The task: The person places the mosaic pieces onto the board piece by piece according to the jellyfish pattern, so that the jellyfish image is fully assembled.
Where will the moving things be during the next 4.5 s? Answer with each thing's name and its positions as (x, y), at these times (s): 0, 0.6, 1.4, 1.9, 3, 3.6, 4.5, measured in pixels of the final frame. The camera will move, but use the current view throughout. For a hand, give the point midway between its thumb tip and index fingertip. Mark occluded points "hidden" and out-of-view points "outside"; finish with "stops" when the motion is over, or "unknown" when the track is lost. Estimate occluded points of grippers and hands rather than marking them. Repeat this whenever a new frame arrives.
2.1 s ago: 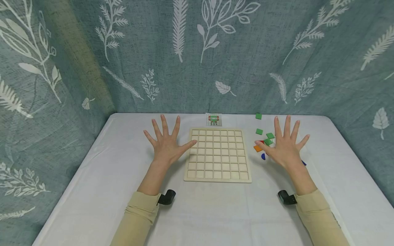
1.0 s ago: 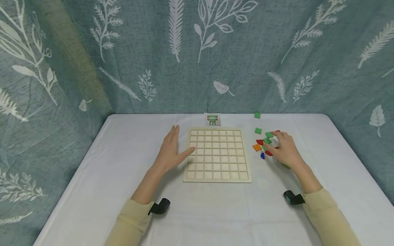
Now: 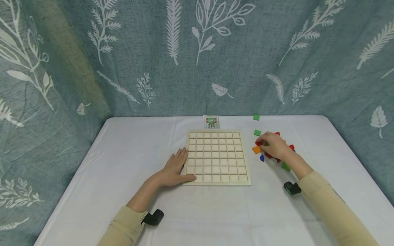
red quarter-circle tile: (259, 143) (256, 142) (252, 139) (229, 141) stops
green square tile: (257, 133) (257, 133) (257, 133) (257, 133) (244, 135) (222, 142) (222, 142)
right hand: (248, 145) (245, 143) (239, 139) (218, 140) (235, 134) (215, 142) (252, 136)

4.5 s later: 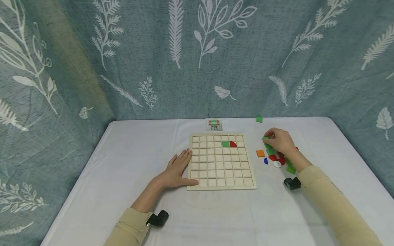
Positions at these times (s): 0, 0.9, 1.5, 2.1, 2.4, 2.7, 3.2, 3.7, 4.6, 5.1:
green square tile: (266, 139) (218, 145) stops
green square tile: (268, 146) (268, 146) (268, 146) (268, 146) (262, 146) (240, 144) (211, 145) stops
red quarter-circle tile: (280, 137) (280, 137) (280, 137) (280, 137) (280, 137) (280, 137) (280, 137) (280, 137) (274, 137) (226, 139)
right hand: (256, 138) (212, 146) (213, 144) (256, 145) (250, 146) (232, 143) (205, 146) (223, 139) (262, 136) (219, 140)

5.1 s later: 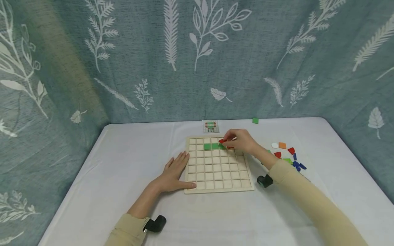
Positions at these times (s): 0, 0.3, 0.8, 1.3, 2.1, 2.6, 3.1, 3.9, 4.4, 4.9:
red quarter-circle tile: (222, 141) (204, 145) (199, 148) stops
orange square tile: (257, 155) (257, 155) (257, 155) (257, 155) (257, 154) (233, 152) stops
right hand: (216, 142) (197, 147) (192, 149) (223, 142) (246, 154) (225, 153) (230, 149) (264, 153) (264, 154) (261, 152)

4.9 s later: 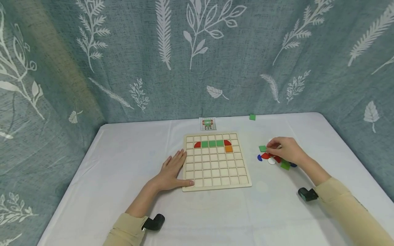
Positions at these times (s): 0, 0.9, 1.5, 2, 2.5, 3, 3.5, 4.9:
red quarter-circle tile: (271, 149) (251, 152) (229, 156) stops
green square tile: (263, 148) (263, 148) (263, 148) (263, 148) (263, 148) (244, 151) (221, 156) (222, 157)
green square tile: (252, 118) (252, 118) (252, 118) (252, 118) (252, 118) (252, 118) (252, 118) (247, 125)
right hand: (258, 149) (242, 152) (220, 155) (243, 147) (256, 149) (236, 152) (214, 158) (240, 127)

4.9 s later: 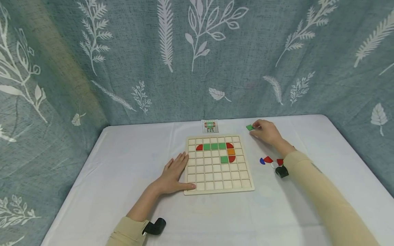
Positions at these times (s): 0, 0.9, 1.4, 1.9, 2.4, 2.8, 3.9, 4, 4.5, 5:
green square tile: (250, 127) (216, 160) stops
lime green square tile: (289, 161) (289, 161) (289, 161) (289, 161) (288, 162) (283, 159) (207, 160) stops
right hand: (243, 129) (209, 161) (215, 159) (262, 157) (274, 160) (270, 159) (200, 163) (202, 163) (249, 156) (254, 159)

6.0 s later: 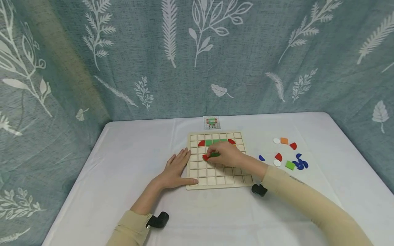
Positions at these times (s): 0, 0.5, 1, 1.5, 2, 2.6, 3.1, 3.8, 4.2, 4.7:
light orange square tile: (284, 141) (284, 141) (284, 141) (285, 141) (285, 140) (228, 143) (200, 150) stops
right hand: (200, 159) (196, 158) (211, 152) (270, 143) (276, 140) (221, 145) (194, 151) (232, 149) (264, 146) (259, 137)

